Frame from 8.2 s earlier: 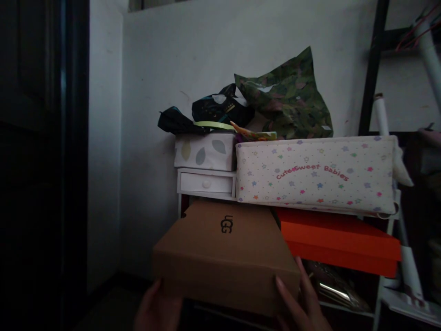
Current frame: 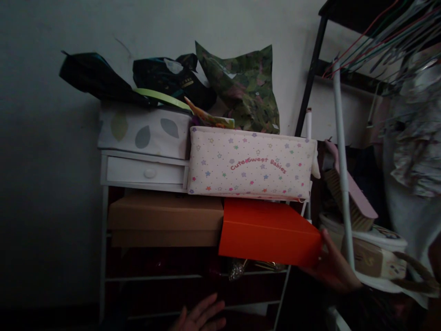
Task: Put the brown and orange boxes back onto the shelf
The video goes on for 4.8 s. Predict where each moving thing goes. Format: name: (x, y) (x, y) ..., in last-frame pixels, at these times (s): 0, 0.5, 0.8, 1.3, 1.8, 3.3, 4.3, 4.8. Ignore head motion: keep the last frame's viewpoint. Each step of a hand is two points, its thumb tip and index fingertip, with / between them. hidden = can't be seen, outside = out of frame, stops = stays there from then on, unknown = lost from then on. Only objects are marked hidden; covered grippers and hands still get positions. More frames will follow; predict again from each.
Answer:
orange shoebox: (269, 233) (266, 229) (263, 224) (261, 220) stops
dark red shoe: (215, 268) (215, 268) (215, 268) (215, 268) (215, 268) (209, 261) stops
right hand: (319, 230)/(303, 236) (263, 252)/(278, 227) (258, 238)/(267, 217) (254, 235)/(264, 215) (222, 277)/(220, 280) (214, 266)/(214, 245) (189, 291)/(183, 272) (168, 293)/(175, 254)

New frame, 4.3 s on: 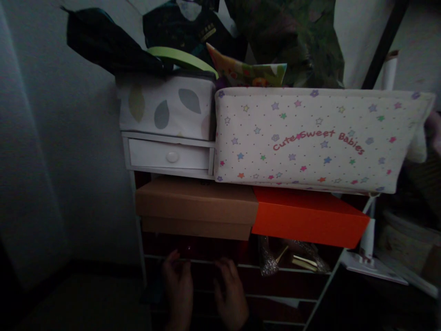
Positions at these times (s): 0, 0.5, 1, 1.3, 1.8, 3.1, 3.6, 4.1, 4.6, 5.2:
glittery gold high-heeled shoe: (269, 257) (269, 257) (269, 257) (269, 257) (269, 257) (279, 252) (263, 247) stops
glittery gold high-heeled shoe: (306, 258) (306, 258) (306, 258) (306, 258) (306, 258) (306, 258) (306, 258) (306, 258) (310, 255) (291, 253)
dark red shoe: (187, 249) (191, 249) (214, 250) (220, 250) (221, 249) stops
left hand: (186, 257)/(177, 251) (185, 254)/(175, 246) (215, 264)/(207, 240) (220, 264)/(214, 240) (224, 266)/(215, 242) (271, 300)/(265, 264) (268, 290)/(261, 255) (262, 282)/(254, 253) (264, 285)/(262, 266) (289, 297)/(281, 266)
right hand: (220, 282)/(212, 262) (199, 279)/(203, 242) (211, 265)/(221, 237) (216, 265)/(226, 238) (226, 277)/(225, 245) (275, 253)/(279, 244) (265, 246)/(270, 244) (277, 249)/(273, 249) (316, 256)/(308, 260) (283, 263)/(284, 260)

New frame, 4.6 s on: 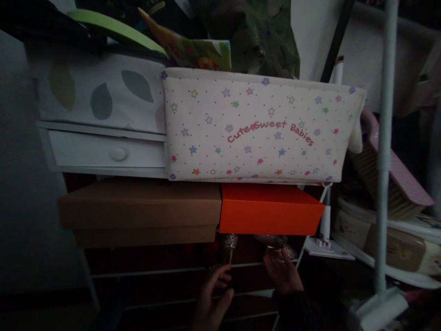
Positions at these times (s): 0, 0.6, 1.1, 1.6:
glittery gold high-heeled shoe: (277, 247) (258, 249) (247, 246) (247, 245)
left hand: (229, 287)/(230, 267) (253, 295)/(248, 263) unknown
right hand: (283, 247)/(276, 252) (251, 260)/(253, 256) (246, 255)/(246, 251) (246, 261)/(247, 247)

